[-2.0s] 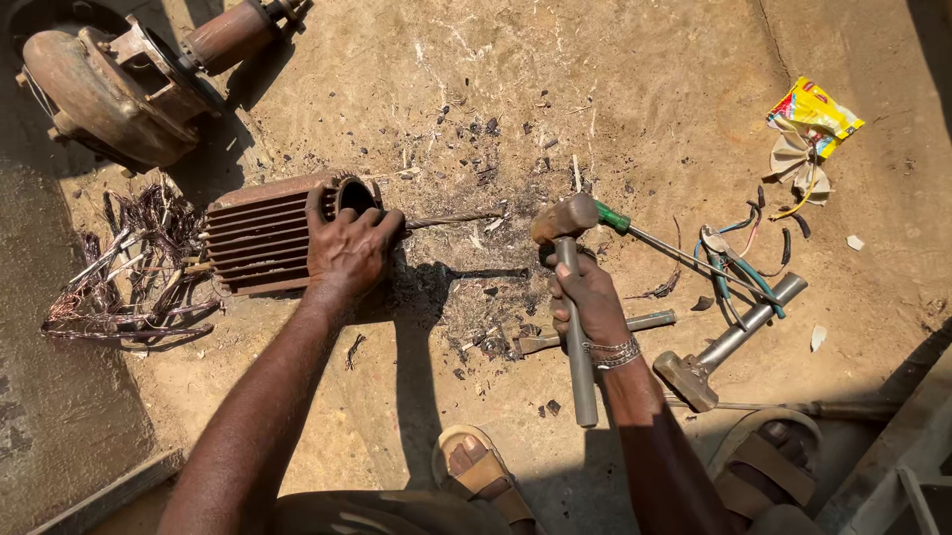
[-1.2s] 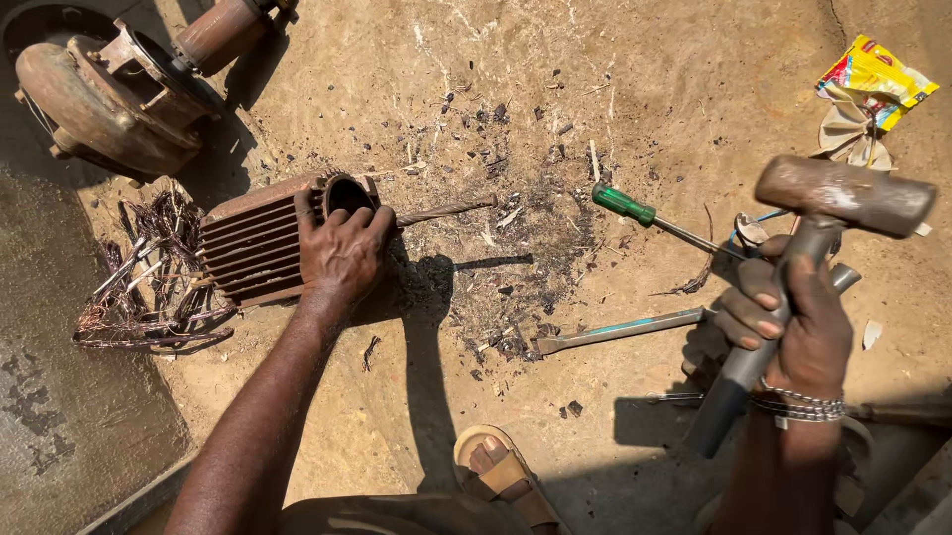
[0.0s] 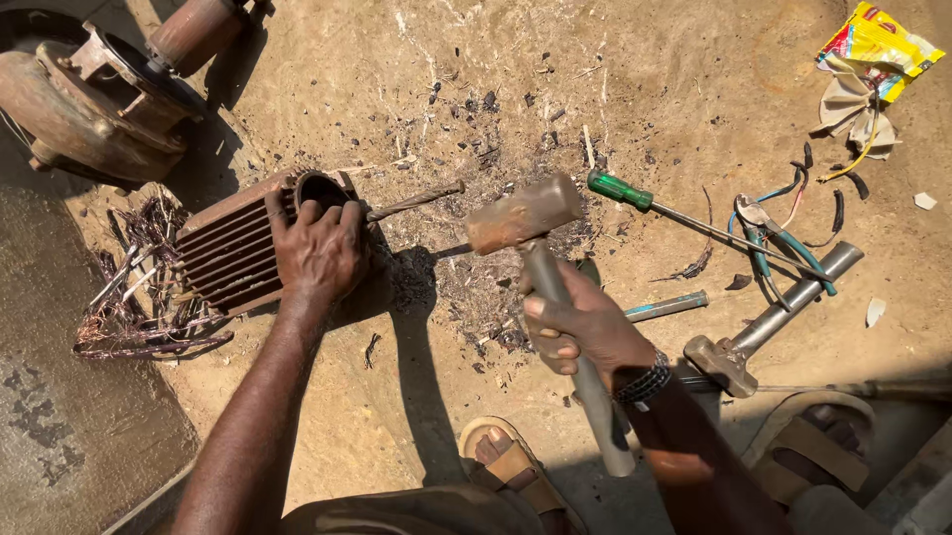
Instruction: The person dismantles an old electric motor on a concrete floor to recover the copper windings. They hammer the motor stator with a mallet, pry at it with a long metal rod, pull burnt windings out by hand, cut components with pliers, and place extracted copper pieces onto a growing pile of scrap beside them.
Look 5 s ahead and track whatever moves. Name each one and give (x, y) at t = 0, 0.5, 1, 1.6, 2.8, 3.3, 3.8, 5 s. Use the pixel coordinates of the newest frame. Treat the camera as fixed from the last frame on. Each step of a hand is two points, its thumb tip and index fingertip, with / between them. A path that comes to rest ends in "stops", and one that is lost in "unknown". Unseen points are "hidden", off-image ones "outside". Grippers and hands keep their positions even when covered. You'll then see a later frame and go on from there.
finned motor stator housing: (265, 242) (259, 242) (246, 245) (236, 246) (232, 247) (233, 243) (225, 240) (460, 189)
metal-handled mallet: (556, 294) (514, 256) (604, 245) (710, 232) (469, 241) (489, 230) (567, 253) (567, 253)
left hand: (342, 214)/(348, 209) (333, 222)/(347, 213) (327, 221)/(333, 218) (323, 217)/(325, 214) (323, 209)/(323, 213) (327, 206)/(328, 185) (342, 187)/(303, 132) (445, 182)/(378, 157)
right hand: (555, 304)/(547, 285) (529, 235)/(531, 232) unknown

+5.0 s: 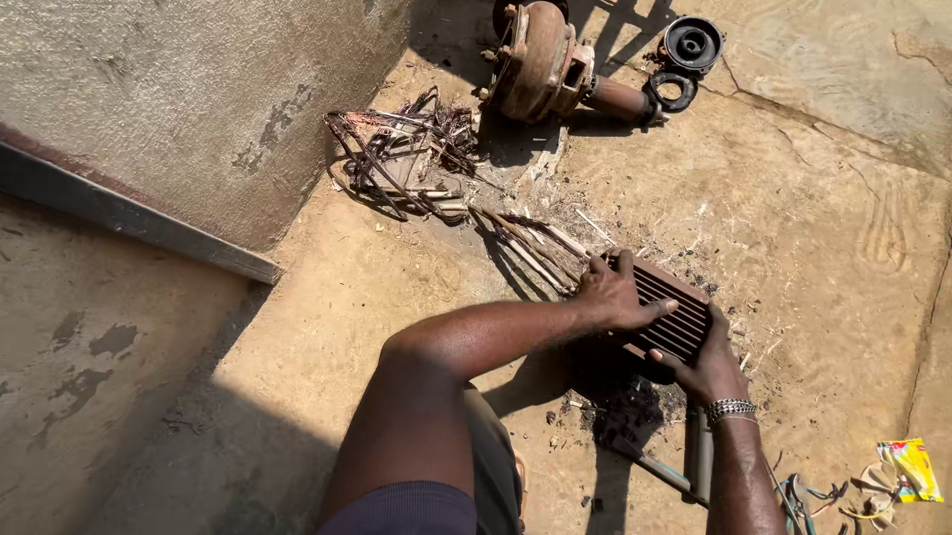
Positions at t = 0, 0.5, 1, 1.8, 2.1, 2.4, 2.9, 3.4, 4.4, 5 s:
finned motor stator housing: (657, 315) (657, 317) (655, 314) (669, 316) (669, 316) (669, 316) (669, 316) (669, 316) (669, 316) (641, 326)
long metal rod: hidden (539, 257) (512, 244) (494, 223) (491, 205) (462, 249) (472, 266) (492, 280) (716, 250) (850, 442)
bundle of burnt copper windings: (454, 205) (454, 199) (434, 193) (417, 182) (404, 173) (355, 170) (396, 171) (399, 181) stops
left hand: (670, 306)/(622, 249) (522, 230)/(488, 227) (480, 202)/(450, 210) (440, 195)/(449, 212) (410, 172)/(414, 186) (285, 139)/(316, 165) (407, 127)/(381, 118) (449, 274)/(424, 272) (597, 343)/(603, 339) (671, 292)/(655, 266)
right hand: (651, 352)/(715, 302) (612, 305)/(655, 276) (615, 309)/(660, 281) (549, 274)/(558, 248) (575, 265)/(560, 256) (561, 282)/(546, 275) (551, 283)/(544, 283) (591, 287)/(592, 275) (704, 326)/(693, 305) (786, 489)/(814, 482)

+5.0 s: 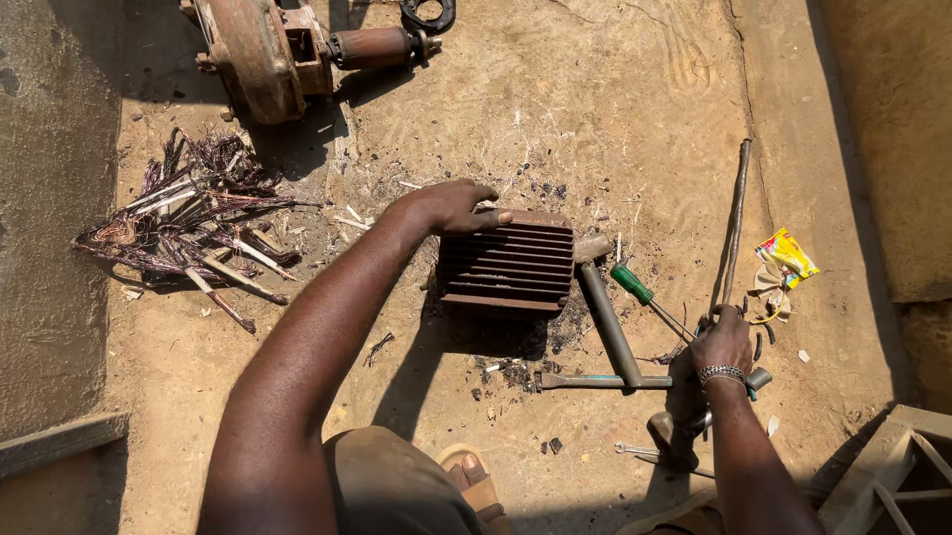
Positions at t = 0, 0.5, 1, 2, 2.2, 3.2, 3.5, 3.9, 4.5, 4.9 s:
finned motor stator housing: (506, 263) (493, 272) (490, 280) (539, 259) (593, 273) (558, 291) (524, 290) (541, 266) (538, 286) (554, 244)
long metal rod: (729, 260) (741, 275) stops
left hand: (511, 219)/(495, 196) (488, 218)/(460, 221) (471, 284)/(427, 279) (521, 241)/(497, 221) (585, 237)/(571, 227) (547, 221)/(544, 235) (466, 224)/(492, 232) (475, 281)/(478, 259) (465, 279)/(475, 258) (529, 223)/(499, 202)
right hand: (704, 324)/(721, 306) (531, 263)/(552, 232) (507, 241)/(516, 199) (575, 243)/(592, 236) (638, 280)/(656, 283) (574, 288)/(610, 300) (465, 308)/(499, 311) (557, 295)/(565, 271) (597, 213)/(600, 238) (630, 229)/(625, 255)

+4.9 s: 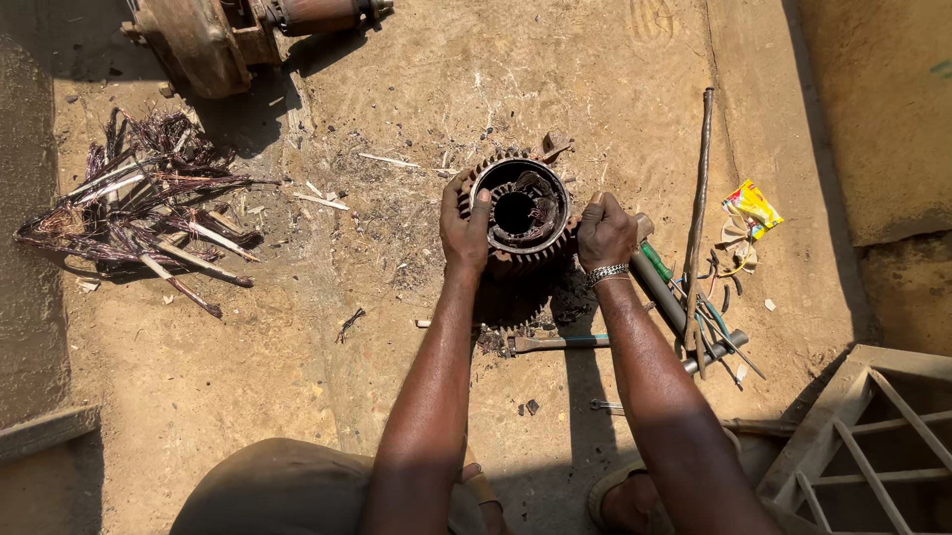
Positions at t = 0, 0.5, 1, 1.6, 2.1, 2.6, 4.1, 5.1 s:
finned motor stator housing: (518, 208) (519, 206) (525, 209) (530, 204) (534, 196) stops
green-handled screwdriver: (690, 300) (690, 300) (703, 299) (740, 229) (624, 336) (616, 339) (611, 355) (567, 373)
left hand: (490, 187)/(461, 169) (494, 199)/(447, 175) (497, 182)/(488, 166) (489, 181)/(480, 165) stops
right hand: (596, 189)/(594, 216) (582, 163)/(585, 179) (648, 256)/(660, 237) (760, 185)/(753, 198) (827, 286)/(735, 292) (788, 326)/(726, 316) (718, 328)/(667, 297) (672, 346)/(634, 317)

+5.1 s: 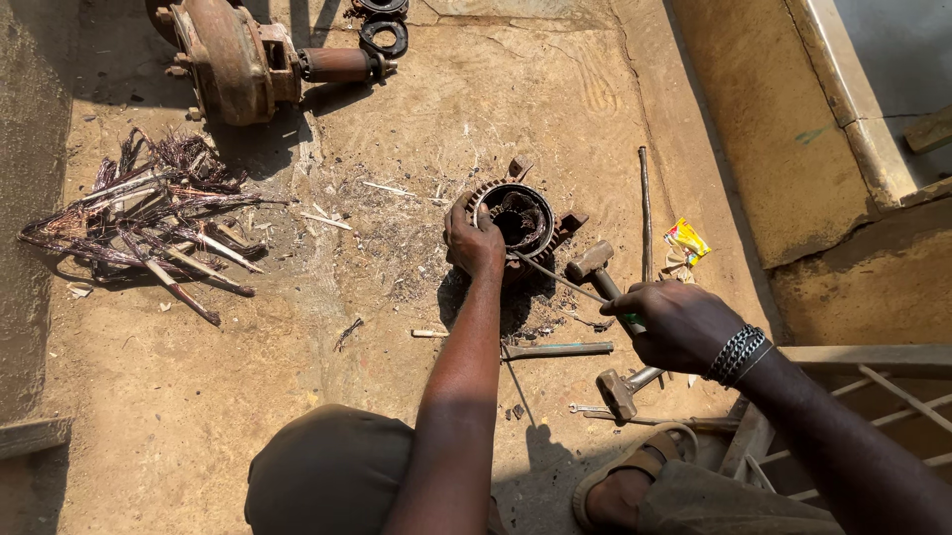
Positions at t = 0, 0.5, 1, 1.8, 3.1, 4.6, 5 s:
green-handled screwdriver: (588, 294) (563, 327) (546, 303) (621, 233) (413, 118) (559, 316) (559, 316)
left hand: (484, 210)/(470, 196) (485, 208)/(469, 194) (482, 223)/(467, 192) (479, 228)/(466, 197) (485, 226)/(474, 213) (466, 197)/(464, 187) (397, 216)/(393, 201)
right hand: (641, 333)/(608, 312) (592, 384)/(568, 341) (601, 294)/(604, 283) (707, 202)/(682, 226) (375, 122)/(406, 137) (641, 332)/(663, 301) (663, 335)/(665, 325)

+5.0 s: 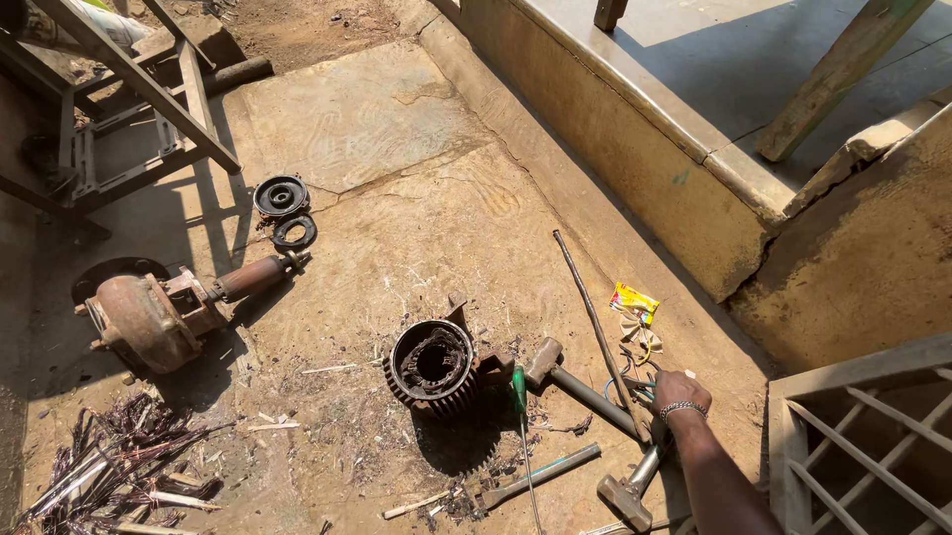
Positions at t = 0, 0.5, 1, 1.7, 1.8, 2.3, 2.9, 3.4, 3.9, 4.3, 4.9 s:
green-handled screwdriver: (524, 434) (524, 434) (524, 434) (524, 434) (524, 434) (524, 434) (524, 434) (553, 428) (542, 333) (496, 351) (540, 375)
teal-handled pliers: (643, 391) (596, 347) (596, 324) (475, 425) (466, 397) (392, 325) (407, 317) (356, 326) (381, 350) stops
left hand: (331, 402)/(329, 383) (360, 352)/(348, 342) (262, 374)/(249, 369) (490, 359)/(490, 348) (496, 337)/(498, 323) (457, 292)/(449, 276) (457, 274)/(461, 270) (386, 335)/(386, 331) (434, 344)/(407, 342) (427, 352)/(410, 343) (420, 362)/(406, 345)
right hand: (663, 399)/(663, 386) (594, 394)/(598, 398) (562, 353)/(561, 331) (498, 393)/(484, 381) (511, 380)/(501, 358) (530, 344)/(510, 335) (539, 351)/(544, 345) (538, 385)/(545, 377) (661, 333)/(592, 329) (565, 369)/(530, 355) (627, 416)/(587, 405)

